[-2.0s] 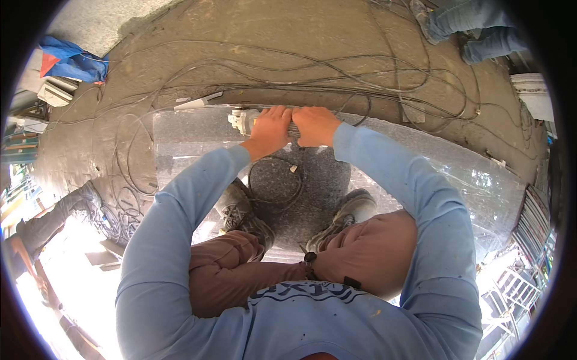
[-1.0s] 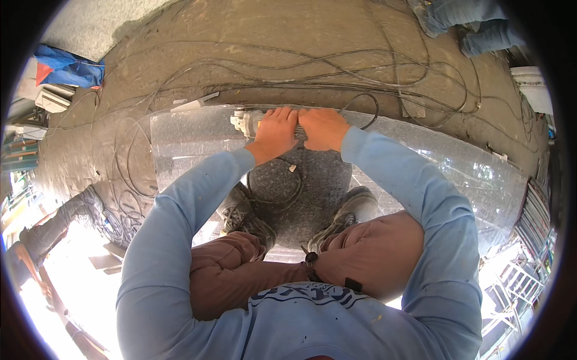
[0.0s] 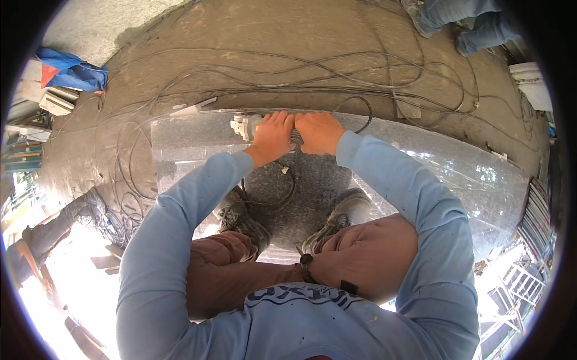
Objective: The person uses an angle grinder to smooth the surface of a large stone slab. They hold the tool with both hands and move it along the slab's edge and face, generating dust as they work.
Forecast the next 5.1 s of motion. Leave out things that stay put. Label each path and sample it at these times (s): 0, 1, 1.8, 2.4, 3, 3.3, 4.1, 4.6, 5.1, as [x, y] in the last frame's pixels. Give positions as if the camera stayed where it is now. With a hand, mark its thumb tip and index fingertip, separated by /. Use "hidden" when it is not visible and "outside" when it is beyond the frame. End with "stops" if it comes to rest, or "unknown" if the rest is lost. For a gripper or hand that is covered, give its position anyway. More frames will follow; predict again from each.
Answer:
right hand: [309, 145]/[305, 130] [300, 141]/[296, 125] [314, 144]/[311, 126] [297, 140]/[294, 123] [314, 145]/[311, 125] [315, 145]/[311, 126] [299, 139]/[295, 123] [315, 144]/[311, 126] [311, 143]/[308, 125]

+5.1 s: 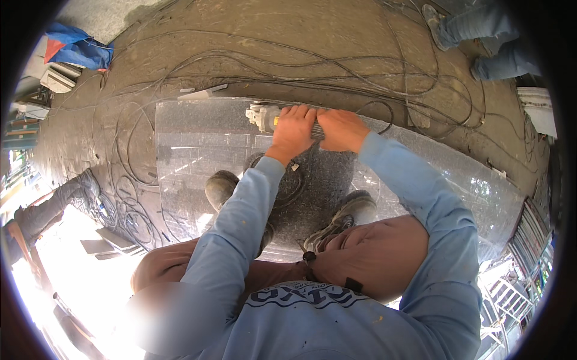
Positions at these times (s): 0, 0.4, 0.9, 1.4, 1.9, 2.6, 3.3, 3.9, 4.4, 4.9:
left hand: [313, 132]/[316, 114] [302, 129]/[306, 111] [316, 133]/[318, 116] [319, 133]/[322, 114] [309, 134]/[310, 115] [320, 135]/[321, 113] [310, 134]/[311, 112] [322, 135]/[325, 115] [318, 133]/[320, 114] [309, 132]/[311, 110]

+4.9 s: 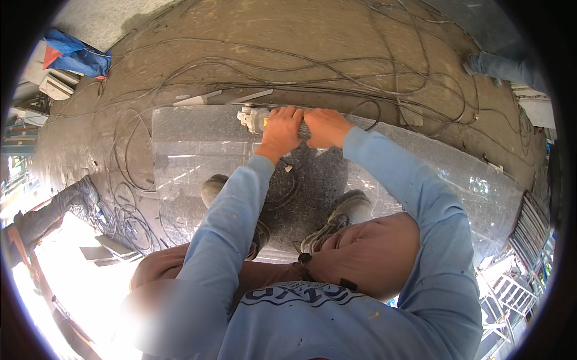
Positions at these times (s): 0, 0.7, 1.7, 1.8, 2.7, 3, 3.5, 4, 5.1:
angle grinder: [261, 121] [271, 124] [275, 124] [276, 124] [262, 121] [270, 122] [275, 122] [265, 122] [271, 121]
left hand: [300, 134]/[301, 112] [314, 136]/[316, 116] [317, 137]/[321, 117] [318, 137]/[322, 117] [303, 134]/[304, 112] [313, 136]/[315, 116] [317, 134]/[320, 117] [306, 135]/[308, 113] [313, 135]/[315, 113]
right hand: [312, 141]/[311, 123] [328, 145]/[327, 127] [332, 146]/[330, 127] [333, 147]/[332, 128] [318, 141]/[316, 125] [328, 143]/[325, 126] [333, 145]/[331, 127] [322, 142]/[319, 125] [329, 143]/[326, 125]

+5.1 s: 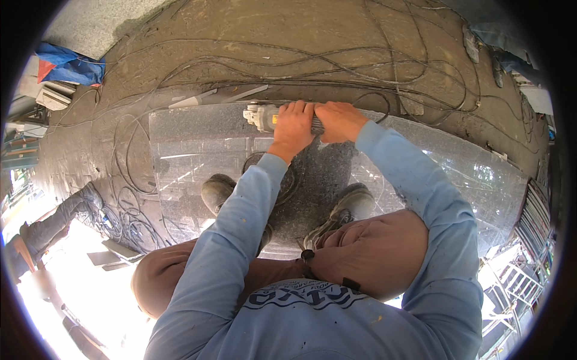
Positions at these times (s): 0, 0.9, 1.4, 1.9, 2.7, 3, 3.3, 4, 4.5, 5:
angle grinder: [268, 118] [272, 119] [269, 118] [265, 118] [272, 119] [267, 118] [269, 119] [279, 120] [269, 119] [277, 120]
left hand: [312, 130]/[312, 107] [316, 130]/[316, 108] [312, 128]/[314, 109] [308, 129]/[309, 107] [315, 131]/[316, 111] [309, 129]/[309, 109] [311, 131]/[312, 110] [321, 132]/[324, 114] [312, 131]/[313, 110] [320, 132]/[322, 111]
right hand: [327, 137]/[324, 119] [331, 138]/[328, 119] [328, 138]/[324, 119] [323, 137]/[320, 119] [332, 138]/[328, 121] [325, 137]/[321, 120] [326, 139]/[324, 121] [339, 143]/[337, 123] [327, 139]/[324, 122] [335, 141]/[333, 122]

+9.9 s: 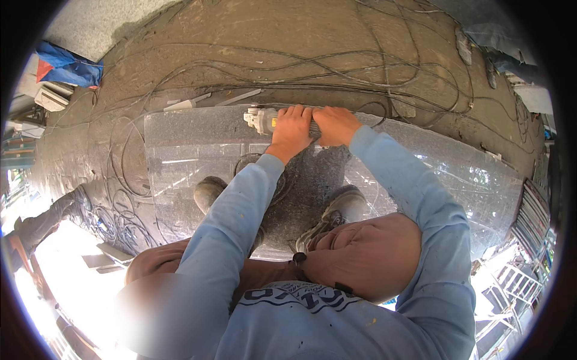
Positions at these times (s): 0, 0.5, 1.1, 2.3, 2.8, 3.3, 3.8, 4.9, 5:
right hand: [325, 140]/[321, 123] [335, 143]/[333, 124] [328, 142]/[325, 123] [326, 141]/[323, 123] [336, 143]/[334, 124] [335, 147]/[333, 128] [329, 141]/[326, 124] stops

